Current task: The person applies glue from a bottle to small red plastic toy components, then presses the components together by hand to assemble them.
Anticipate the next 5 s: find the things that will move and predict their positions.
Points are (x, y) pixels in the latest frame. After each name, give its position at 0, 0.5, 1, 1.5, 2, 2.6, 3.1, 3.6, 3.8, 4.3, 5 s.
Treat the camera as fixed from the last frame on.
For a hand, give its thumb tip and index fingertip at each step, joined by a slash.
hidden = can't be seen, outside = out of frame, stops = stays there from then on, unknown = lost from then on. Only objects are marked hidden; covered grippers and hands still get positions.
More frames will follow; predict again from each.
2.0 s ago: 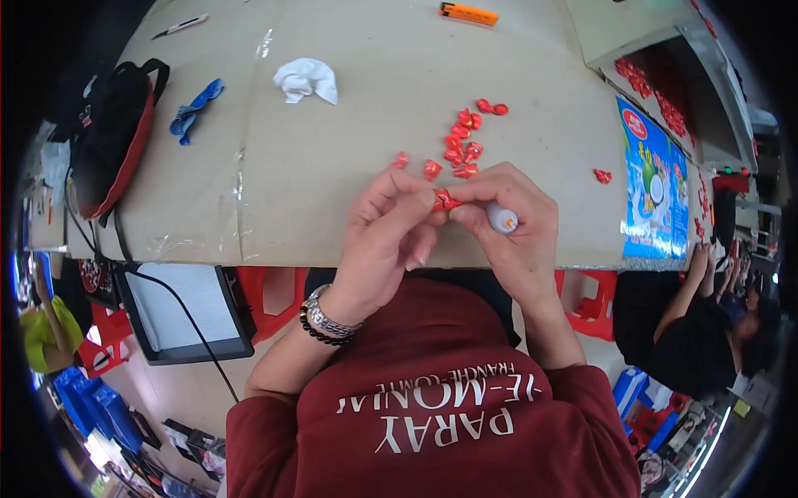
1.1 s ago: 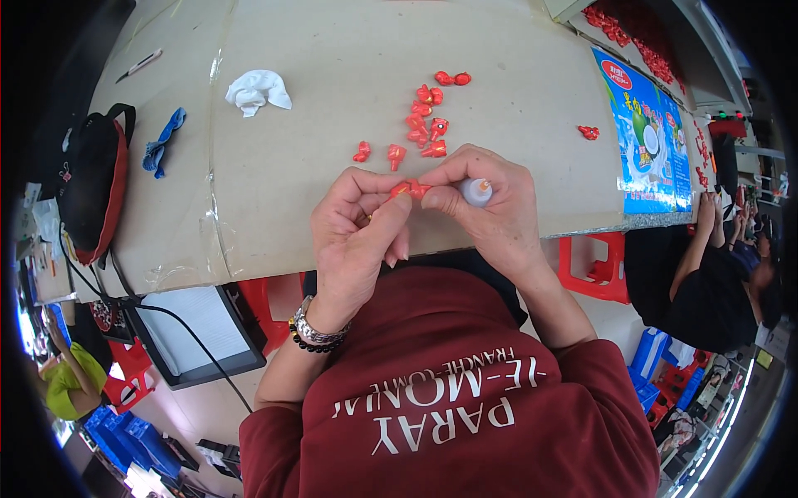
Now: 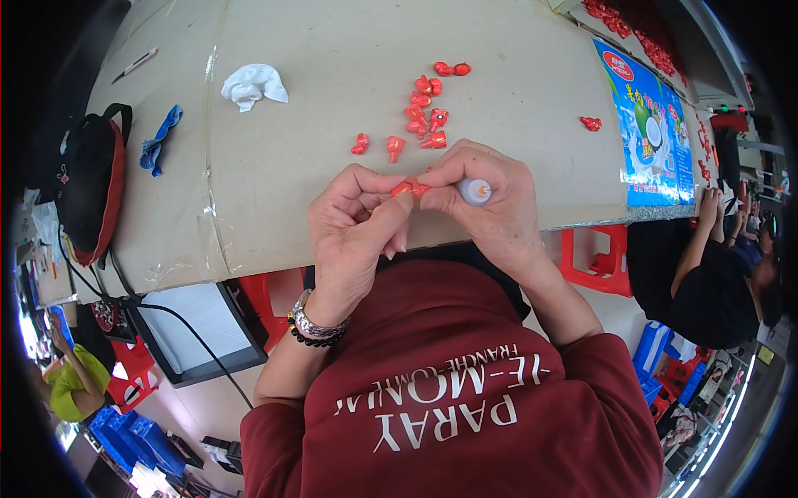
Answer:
small white glue bottle with orange tip: (475, 190) (481, 192) (496, 198) (492, 196) (493, 188) (494, 190) stops
red plastic toy component: (410, 188) (416, 190) (437, 187) (434, 185) (433, 179) (437, 183) (439, 181) (439, 183) stops
left hand: (403, 196)/(400, 191) (408, 197)/(409, 191) (430, 199)/(425, 195) (429, 197)/(424, 192) (429, 191)/(422, 194) (433, 194)/(426, 190) (433, 190)/(425, 188) (435, 192)/(428, 188) (435, 194)/(427, 190) stops
right hand: (423, 199)/(428, 186) (434, 193)/(440, 184) (445, 196)/(451, 182) (445, 191)/(445, 180) (446, 186)/(445, 174) (449, 187)/(445, 177) (449, 185)/(449, 174) (451, 189)/(451, 176) (450, 188)/(449, 176) (453, 186)/(452, 171) (449, 186)/(457, 177)

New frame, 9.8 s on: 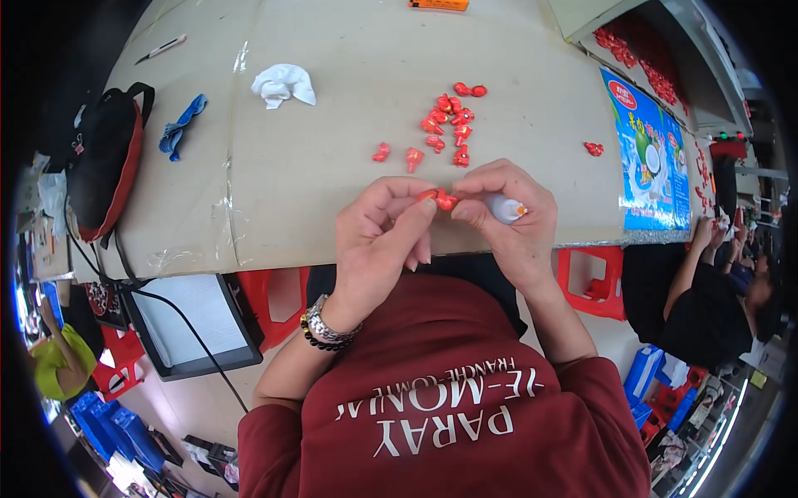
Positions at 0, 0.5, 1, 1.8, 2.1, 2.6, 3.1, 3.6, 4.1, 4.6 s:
small white glue bottle with orange tip: (504, 208) (510, 223) (505, 223) (502, 227) (498, 219) (496, 216) (495, 220) (494, 222) (491, 215) (459, 222)
red plastic toy component: (440, 199) (436, 215) (440, 225) (438, 230) (437, 225) (441, 225) (440, 226) (438, 229) (436, 221) (416, 229)
left hand: (426, 205)/(431, 196) (429, 219)/(435, 210) (430, 233)/(435, 225) unknown
right hand: (457, 209)/(461, 192) (455, 218)/(461, 206) (452, 221)/(460, 214) (446, 230)/(451, 218) (445, 224)/(449, 214) (449, 219)/(452, 212) (449, 222)/(453, 215) (447, 224)/(451, 217) (442, 219)/(446, 212) (431, 230)/(430, 225)

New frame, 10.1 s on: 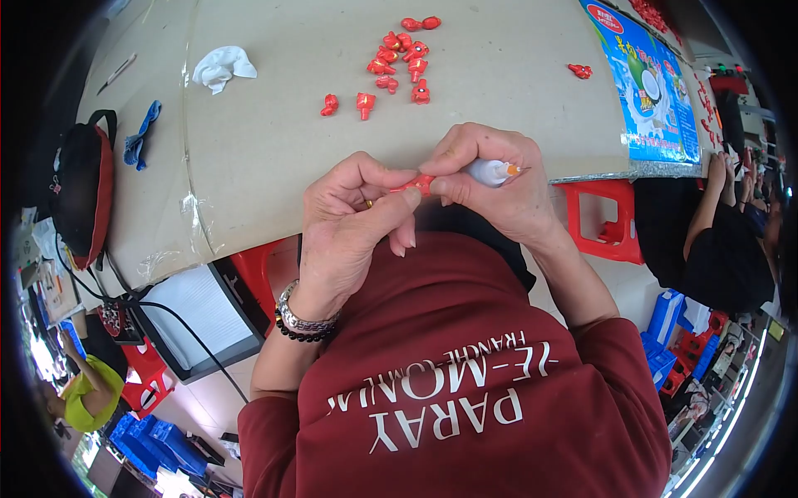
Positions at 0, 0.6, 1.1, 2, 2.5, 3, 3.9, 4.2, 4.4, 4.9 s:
small white glue bottle with orange tip: (491, 172) (492, 174) (486, 169) (493, 159) (504, 145) (507, 145) (492, 161) (488, 164) stops
red plastic toy component: (418, 184) (420, 188) (416, 183) (431, 174) (449, 159) (450, 161) (426, 176) stops
left hand: (409, 192)/(408, 184) (411, 194)/(408, 187) (409, 189)/(406, 184) (420, 180)/(417, 180) (431, 169)/(427, 174) (433, 172)/(429, 176) (415, 180)/(415, 180) (409, 182)/(408, 182) stops
right hand: (433, 183)/(433, 175) (434, 185)/(433, 178) (431, 183)/(428, 175) (445, 167)/(445, 163) (453, 154)/(465, 147) (453, 159)/(467, 150) (437, 174)/(433, 162) (431, 176)/(429, 166) stops

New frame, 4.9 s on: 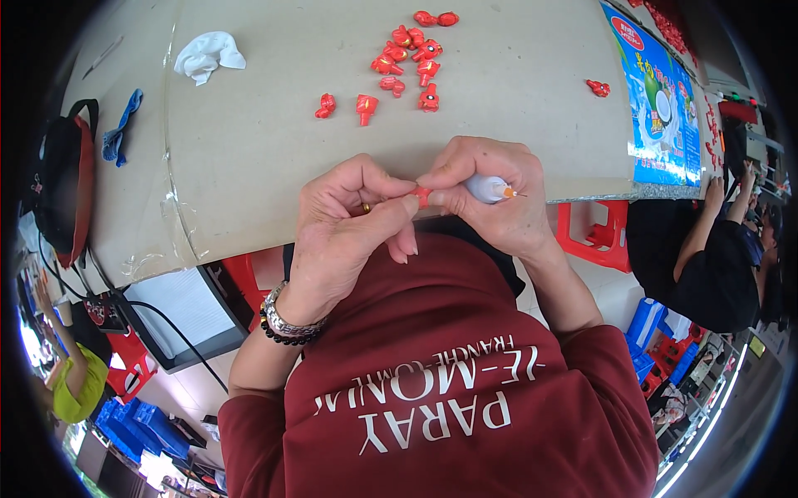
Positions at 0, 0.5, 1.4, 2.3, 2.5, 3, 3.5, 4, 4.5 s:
small white glue bottle with orange tip: (489, 188) (486, 177) (487, 166) (485, 180) (486, 180) (490, 172) (500, 172) (500, 176) (492, 175)
red plastic toy component: (420, 197) (414, 186) (418, 186) (411, 192) (417, 193) (420, 198) (423, 199) (423, 203) (424, 217)
left hand: (407, 198)/(406, 198) (402, 196)/(402, 189) (404, 197)/(406, 187) (402, 202)/(400, 190) (404, 199)/(402, 188) (410, 208)/(406, 198) (420, 213)/(406, 203) (419, 217)/(403, 190) (414, 229)/(409, 199)
right hand: (428, 197)/(429, 184) (427, 180)/(427, 172) (427, 172)/(425, 167) (426, 180)/(428, 175) (427, 180)/(428, 175) (430, 183)/(431, 178) (434, 187)/(436, 179) (433, 192)/(436, 185) (429, 201)/(433, 191)

